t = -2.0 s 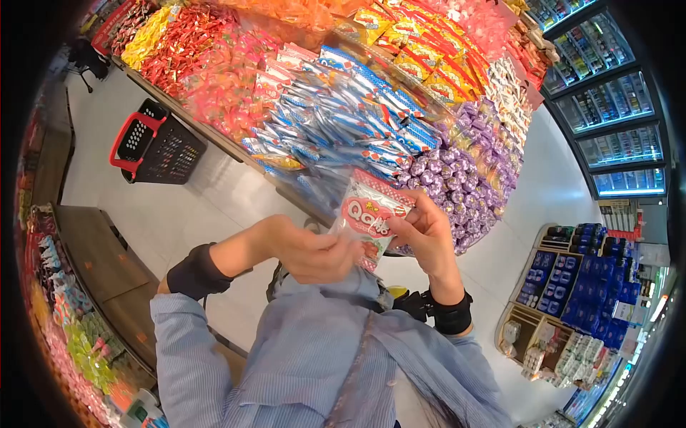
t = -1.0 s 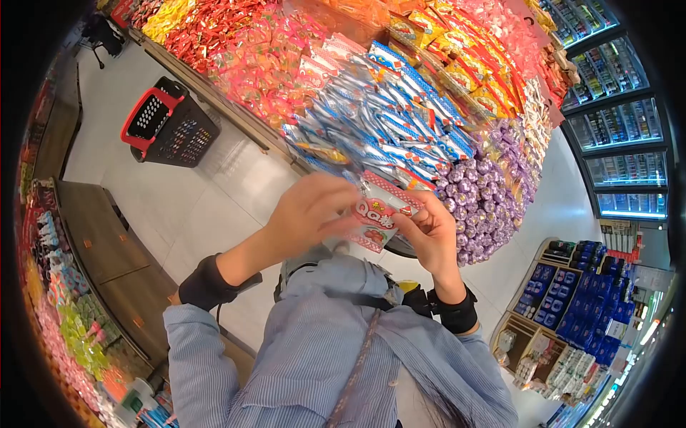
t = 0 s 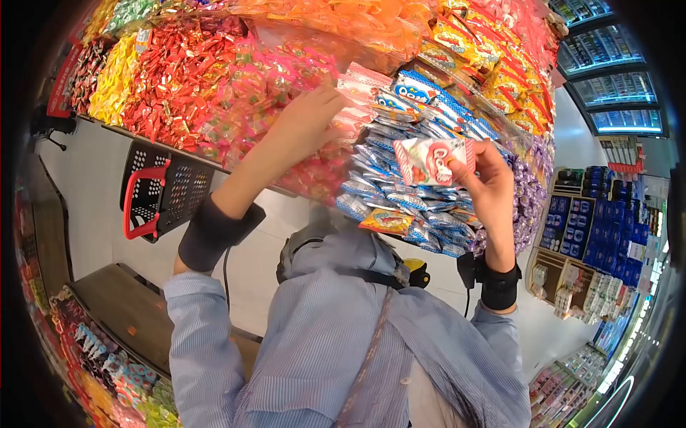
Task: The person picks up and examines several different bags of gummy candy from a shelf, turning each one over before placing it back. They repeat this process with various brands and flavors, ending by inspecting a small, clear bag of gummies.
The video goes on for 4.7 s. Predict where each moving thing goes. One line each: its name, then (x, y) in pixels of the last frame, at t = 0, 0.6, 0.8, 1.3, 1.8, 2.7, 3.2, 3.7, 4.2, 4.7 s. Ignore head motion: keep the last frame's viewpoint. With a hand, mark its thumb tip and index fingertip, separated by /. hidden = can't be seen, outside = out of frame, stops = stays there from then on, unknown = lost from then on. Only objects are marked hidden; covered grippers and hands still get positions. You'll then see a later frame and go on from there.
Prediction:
pink QQ gummy bag: (434, 162) (361, 75) (349, 85) (349, 88) (369, 82) hidden hidden hidden hidden hidden
yellow gummy bag with red edges: hidden hidden hidden hidden hidden (440, 101) (421, 102) (415, 131) (410, 151) (411, 153)
left hand: (339, 131)/(348, 104) (338, 125)/(348, 108) (338, 131)/(351, 111) (336, 132)/(352, 108) (344, 117)/(352, 99) (394, 125)/(395, 88) (393, 122)/(395, 99) (394, 143)/(397, 135) (389, 154)/(381, 155) (395, 155)/(395, 151)
right hand: (452, 162)/(456, 155) (380, 76)/(377, 60) (364, 89)/(355, 75) (349, 104)/(346, 101) (401, 92)/(397, 79) (466, 100)/(468, 107) (450, 135)/(452, 121) (418, 161)/(417, 126) (420, 175)/(410, 132) (422, 178)/(411, 134)

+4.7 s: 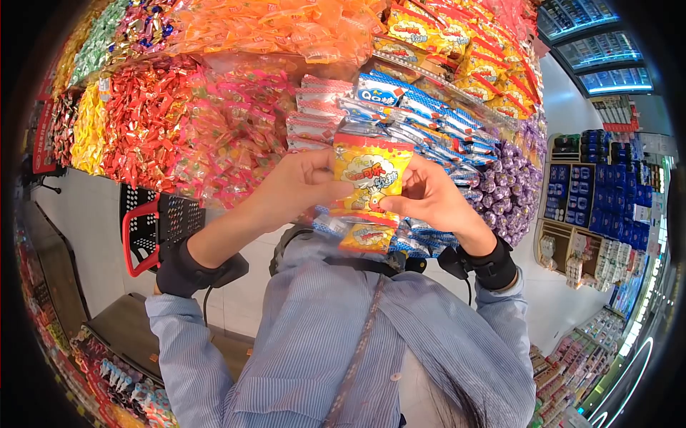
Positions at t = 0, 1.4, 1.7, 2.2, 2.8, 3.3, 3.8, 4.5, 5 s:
yellow gummy bag with red edges: (370, 178) (361, 213) (383, 216) (451, 210) (493, 215) (502, 159) (506, 80) (438, 41) (405, 40)
left hand: (352, 184)/(354, 175) (341, 220)/(347, 203) (365, 223)/(370, 207) (438, 220)/(433, 204) (479, 229)/(475, 214) (444, 115)/(452, 87) (406, 47)/(415, 36) (429, 29)/(428, 28) (418, 1)/outside
right hand: (385, 204)/(367, 157) (417, 216)/(412, 192) (429, 228)/(426, 206) (495, 231)/(494, 214) (500, 232)/(497, 209) (507, 171)/(506, 145) (511, 89)/(511, 67) (456, 52)/(454, 35) (415, 48)/(416, 33)

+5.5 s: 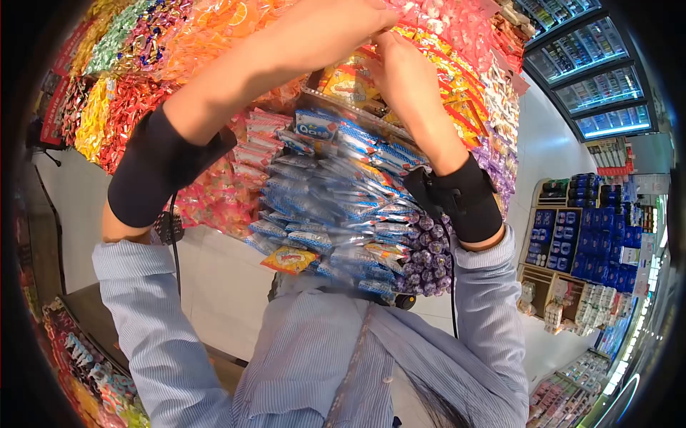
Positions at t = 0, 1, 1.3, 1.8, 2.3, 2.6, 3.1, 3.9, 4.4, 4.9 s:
yellow gummy bag with red edges: (371, 46) (365, 158) (388, 226) (388, 201) (378, 211) (378, 211) (403, 208) (413, 184) (471, 101) (406, 60)
left hand: (377, 33)/(373, 28) (331, 146)/(354, 144) (354, 201)/(377, 202) (363, 181)/(372, 178) (365, 192)/(371, 187) (363, 195)/(368, 192) (390, 201)/(395, 190) (337, 81)/(348, 72) (406, 104)/(407, 75) (424, 141)/(412, 101)
right hand: (373, 61)/(379, 47) (421, 197)/(411, 184) (409, 232)/(394, 214) (398, 218)/(397, 194) (385, 235)/(385, 191) (389, 232)/(387, 193) (405, 220)/(407, 199) (423, 191)/(430, 177) (480, 109)/(487, 97) (419, 66)/(431, 51)

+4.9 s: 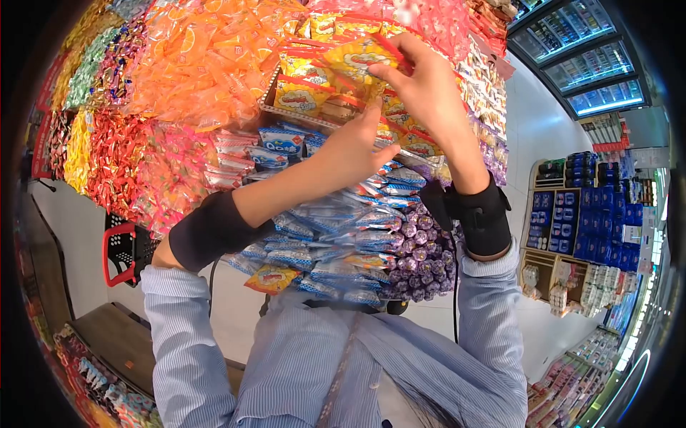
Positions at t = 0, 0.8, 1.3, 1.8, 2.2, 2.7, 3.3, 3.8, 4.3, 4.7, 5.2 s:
yellow gummy bag with red edges: (362, 62) (345, 87) stops
blue QQ gummy bag: hidden hidden hidden hidden hidden hidden hidden (369, 199) (424, 264) (430, 305) (432, 314)
left hand: (393, 149)/(377, 105) (328, 126)/(329, 110) (323, 132)/(326, 117) (358, 191)/(363, 181) (354, 190)/(359, 182) (308, 215)/(313, 202) (352, 237)/(357, 226) (357, 224)/(355, 220) (415, 247)/(403, 245) (420, 285)/(414, 285) (424, 295)/(416, 294)
right hand: (375, 68)/(389, 48) (363, 82)/(360, 74) (369, 71)/(371, 54) (411, 194)/(413, 177) (423, 211)/(426, 197) (443, 250)/(446, 241) (444, 278)/(446, 268) (455, 287)/(455, 278) (465, 286)/(464, 278) stops

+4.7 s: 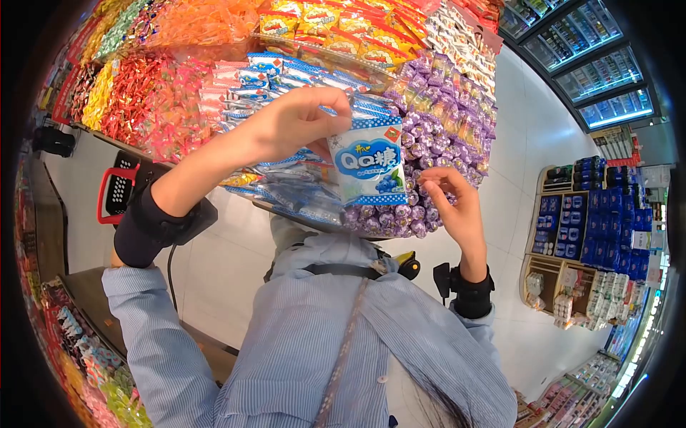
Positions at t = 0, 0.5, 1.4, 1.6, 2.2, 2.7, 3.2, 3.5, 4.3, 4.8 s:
blue QQ gummy bag: (369, 162) (372, 174) (370, 198) (369, 199) (399, 224) (383, 136) (320, 113) (314, 110) hidden hidden
left hand: (349, 123)/(344, 127) (353, 135)/(348, 141) (360, 156)/(353, 163) (357, 157)/(351, 164) (365, 224)/(379, 210) (291, 119)/(291, 106) (291, 127)/(302, 119) (285, 120)/(290, 118) (289, 123)/(294, 121) (305, 172)/(306, 155)
right hand: (428, 184)/(426, 176) (426, 187)/(425, 178) (426, 191)/(422, 183) (426, 190)/(422, 183) (379, 234)/(380, 209) (392, 147)/(396, 130) (340, 126)/(340, 115) (340, 132)/(338, 129) (339, 137)/(335, 138) (390, 170)/(375, 153)

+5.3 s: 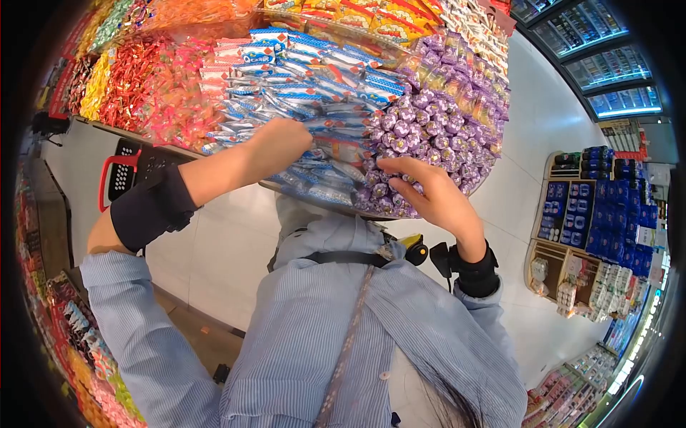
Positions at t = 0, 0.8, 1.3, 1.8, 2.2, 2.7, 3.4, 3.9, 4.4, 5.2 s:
yellow gummy bag with red edges: hidden hidden hidden (383, 190) (370, 186) (381, 168) (384, 176) (383, 179) (383, 182) (374, 162)
left hand: (288, 150)/(295, 152) (307, 156)/(302, 150) (340, 152)/(345, 144) (345, 207)/(349, 209) (342, 152)/(362, 145) (363, 137)/(371, 145) (364, 144)/(373, 158) (363, 148)/(372, 161) (363, 151)/(373, 163) (349, 129)/(359, 138)
right hand: (395, 183)/(385, 164) (398, 180)/(388, 164) (407, 181)/(399, 166) (417, 164)/(393, 152) (389, 211)/(372, 169) (398, 194)/(389, 154) (389, 212)/(381, 163) (390, 215)/(380, 166) (390, 217)/(382, 167) (407, 192)/(388, 167)

